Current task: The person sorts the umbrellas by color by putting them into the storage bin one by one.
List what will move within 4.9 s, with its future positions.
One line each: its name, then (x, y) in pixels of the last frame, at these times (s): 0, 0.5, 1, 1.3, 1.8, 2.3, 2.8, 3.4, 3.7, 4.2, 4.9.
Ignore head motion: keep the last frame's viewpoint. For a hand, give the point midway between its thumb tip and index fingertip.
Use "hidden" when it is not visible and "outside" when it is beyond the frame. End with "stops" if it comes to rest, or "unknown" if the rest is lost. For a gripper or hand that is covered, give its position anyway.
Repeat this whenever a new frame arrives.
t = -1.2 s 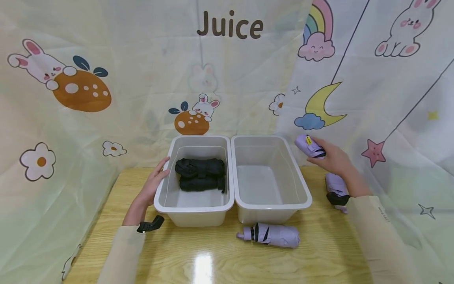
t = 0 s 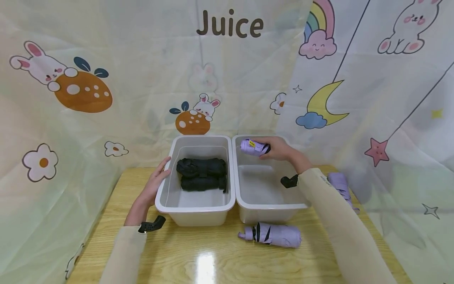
purple folded umbrella with yellow label: (258, 148) (252, 156) (250, 160) (251, 163) (252, 166) (259, 170) stops
right hand: (257, 149) (252, 158) (251, 162) (252, 165) (253, 167) (271, 142) (321, 148) (341, 172) (342, 178) (341, 183) (330, 184)

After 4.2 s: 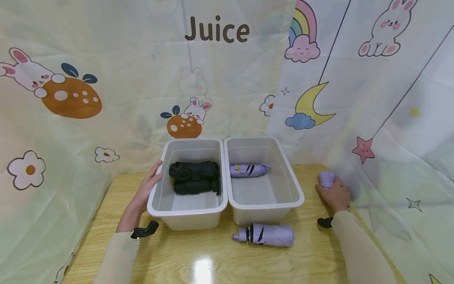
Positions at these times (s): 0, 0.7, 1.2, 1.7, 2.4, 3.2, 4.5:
plain purple folded umbrella: (330, 187) (320, 188) (315, 187) (316, 160) (271, 145) (247, 166) (244, 178)
right hand: (330, 182) (320, 183) (314, 182) (312, 159) (269, 145) (244, 167) (243, 179)

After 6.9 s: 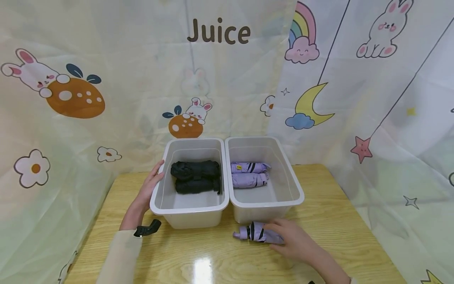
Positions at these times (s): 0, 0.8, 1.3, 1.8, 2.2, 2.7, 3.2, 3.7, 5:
purple folded umbrella with black stripes: (266, 234) (278, 238) (312, 226) (318, 205) (319, 204) (320, 185) (301, 143) (263, 143) (249, 165)
right hand: (268, 239) (279, 240) (312, 228) (318, 204) (317, 203) (322, 185) (302, 145) (265, 146) (250, 166)

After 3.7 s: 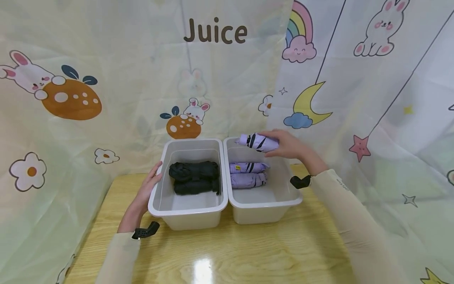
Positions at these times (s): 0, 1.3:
purple folded umbrella with black stripes: (262, 143) (248, 165)
right hand: (263, 145) (249, 166)

